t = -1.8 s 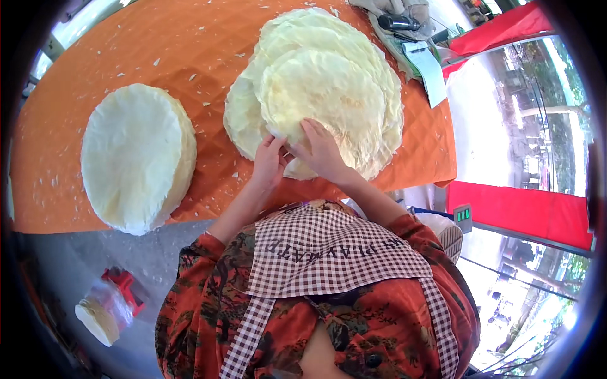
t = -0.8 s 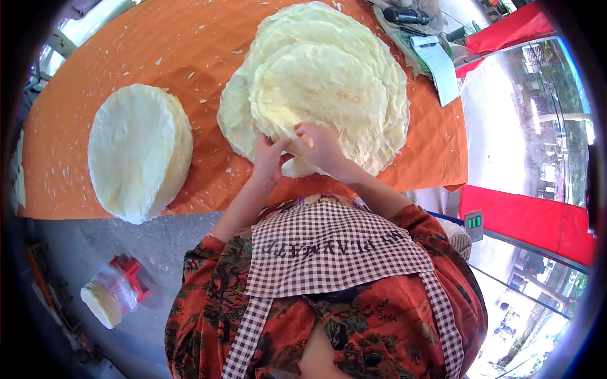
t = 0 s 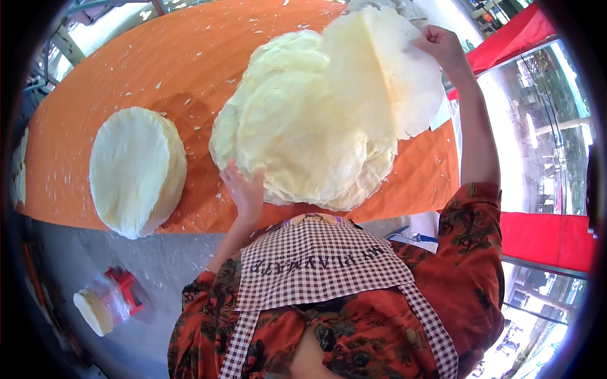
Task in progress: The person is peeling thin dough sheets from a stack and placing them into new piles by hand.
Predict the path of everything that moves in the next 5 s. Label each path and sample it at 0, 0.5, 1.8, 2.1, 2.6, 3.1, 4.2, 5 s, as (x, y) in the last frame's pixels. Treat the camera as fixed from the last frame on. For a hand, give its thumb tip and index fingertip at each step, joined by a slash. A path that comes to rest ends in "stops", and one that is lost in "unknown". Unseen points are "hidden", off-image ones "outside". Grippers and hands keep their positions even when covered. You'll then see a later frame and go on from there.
bunch of thin round dough sheets: (381, 78) (336, 116) (303, 123) (300, 119) (300, 121) (314, 120) (316, 111) (296, 122)
left hand: (261, 171)/(242, 161) (297, 154)/(300, 157) (267, 170)/(265, 165) (266, 169)/(263, 164) (258, 166)/(246, 158) (281, 146)/(280, 120) (258, 178)/(250, 172) (263, 170)/(266, 171)
right hand: (420, 44)/(425, 50) (365, 85)/(373, 89) (389, 52)/(389, 52) (382, 70)/(380, 74) (321, 100)/(333, 92) (345, 114)/(346, 113) (340, 150)/(340, 150) (287, 174)/(285, 172)

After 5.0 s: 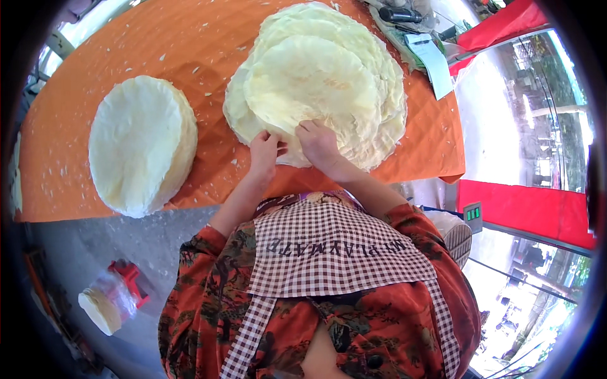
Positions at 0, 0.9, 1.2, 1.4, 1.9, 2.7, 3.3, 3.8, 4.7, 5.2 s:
bunch of thin round dough sheets: (310, 85) (322, 80) (323, 77) (322, 89) (325, 91) (318, 87) outside (311, 93) (375, 14) (319, 56)
left hand: (277, 135)/(280, 136) (264, 127)/(258, 122) (284, 140)/(281, 131) (293, 147)/(287, 130) (299, 146)/(292, 135) (295, 142)/(293, 139) (290, 143)/(287, 139) (297, 145)/(297, 139) (283, 118)/(278, 104) (286, 109)/(274, 105)
right hand: (303, 136)/(302, 134) (336, 122)/(334, 124) (342, 120)/(335, 116) (333, 136)/(331, 134) (328, 148)/(323, 136) (315, 138)/(317, 126) (399, 14)/(400, 11) (331, 144)/(329, 135) (407, 1)/outside (334, 92)/(327, 89)

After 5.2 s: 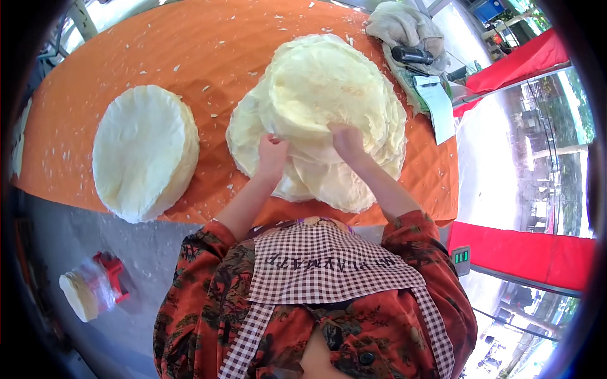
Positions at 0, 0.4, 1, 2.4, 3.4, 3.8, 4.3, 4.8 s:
bunch of thin round dough sheets: (327, 93) (325, 94) (383, 27) (332, 71) (312, 128) (318, 124) (201, 107) (152, 146)
left hand: (288, 142)/(277, 136) (297, 140)/(300, 134) (306, 146)/(293, 133) (268, 131)/(271, 121) (273, 141)/(273, 137) (276, 134)/(278, 127) (119, 130)/(130, 124) (98, 177)/(98, 165)
right hand: (336, 131)/(330, 127) (328, 138)/(323, 128) (407, 12)/(408, 12) (407, 44)/(398, 33) (377, 134)/(367, 131) (375, 137)/(366, 131) (268, 117)/(266, 102) (170, 179)/(169, 180)

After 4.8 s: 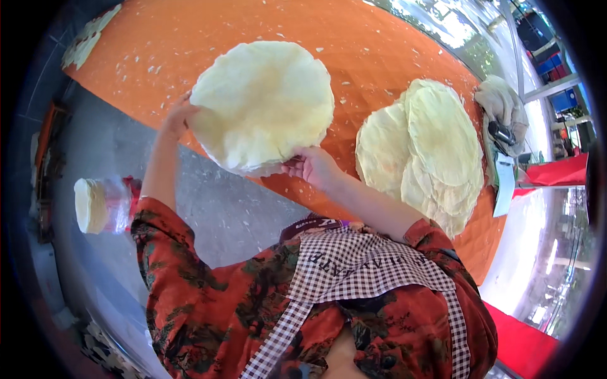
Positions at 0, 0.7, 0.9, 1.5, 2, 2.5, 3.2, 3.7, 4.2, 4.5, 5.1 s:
bunch of thin round dough sheets: (263, 106) (267, 104) (251, 110) (271, 107) stops
bunch of thin round dough sheets: (442, 133) (442, 133) (442, 133) (453, 137) (450, 163) (450, 171) (435, 167) (525, 157) (444, 168) (455, 164) (473, 205)
left hand: (200, 105)/(202, 94) (190, 115)/(200, 113) (177, 123)/(189, 121) (351, 158)/(355, 151) (391, 157)/(400, 162) (404, 177)/(407, 171) (393, 171)/(393, 166) (389, 166)/(389, 161) (392, 175)/(397, 174) (412, 151)/(411, 151) (419, 111)/(416, 110)
right hand: (294, 148)/(287, 147) (326, 88)/(321, 91) (336, 99)/(333, 97) (424, 155)/(427, 147) (433, 213)/(433, 198) (406, 178)/(421, 165) (439, 166)/(440, 167) (510, 161)/(511, 163) (399, 188)/(402, 185) (468, 184)/(467, 185) (477, 221)/(476, 221)

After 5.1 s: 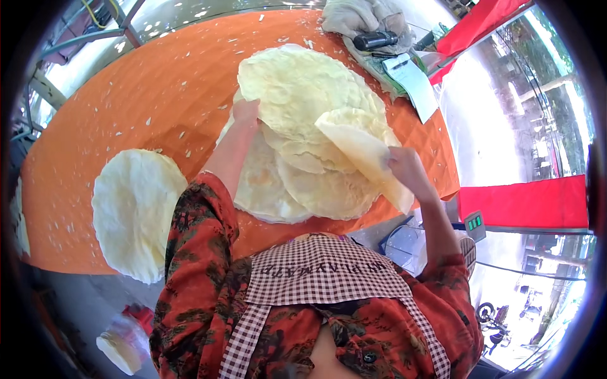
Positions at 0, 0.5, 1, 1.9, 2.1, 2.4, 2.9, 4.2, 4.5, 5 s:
bunch of thin round dough sheets: (365, 154) (395, 105) (290, 115) (295, 113) (327, 43) (310, 90) (292, 124) (341, 71) (362, 41) (289, 115)
left hand: (260, 99)/(258, 99) (260, 190)/(258, 187) (245, 174)/(245, 169) (271, 173)/(260, 159) (263, 174)/(253, 161) (253, 167)/(246, 157) (269, 168)/(272, 165) (285, 186)/(281, 172) (261, 177)/(249, 168) (255, 168)/(247, 166)
right hand: (391, 158)/(390, 157) (415, 87)/(413, 83) (309, 143)/(303, 142) (305, 102)/(315, 98) (343, 23)/(347, 21) (317, 138)/(308, 134) (302, 166)/(297, 158) (369, 45)/(374, 46) (366, 24)/(365, 28) (303, 154)/(298, 152)

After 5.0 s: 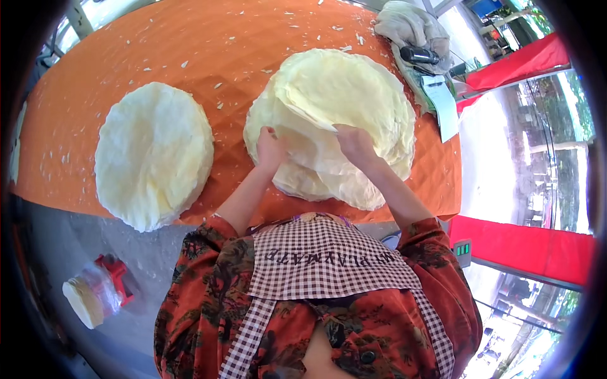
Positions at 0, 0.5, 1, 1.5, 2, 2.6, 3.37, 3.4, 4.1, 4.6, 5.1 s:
bunch of thin round dough sheets: (337, 97) (337, 109) (378, 41) (336, 123) (335, 117) (357, 99) (319, 127) (319, 127) (318, 127) (176, 105) (148, 155)
left hand: (284, 138)/(277, 134) (290, 122)/(297, 124) (273, 121)/(292, 128) (282, 131)/(294, 129) (288, 132)/(295, 128) (298, 134)/(304, 135) (282, 146)/(277, 139) (281, 147)/(277, 139) (278, 142)/(275, 135) (115, 158)/(111, 146) (137, 213)/(130, 207)
right hand: (340, 137)/(335, 134) (319, 159)/(322, 145) (420, 86)/(413, 76) (309, 169)/(321, 143) (300, 146)/(304, 141) (370, 84)/(370, 67) (373, 120)/(367, 124) (375, 120)/(368, 125) (365, 136)/(366, 123) (280, 60)/(289, 27) (190, 117)/(193, 99)

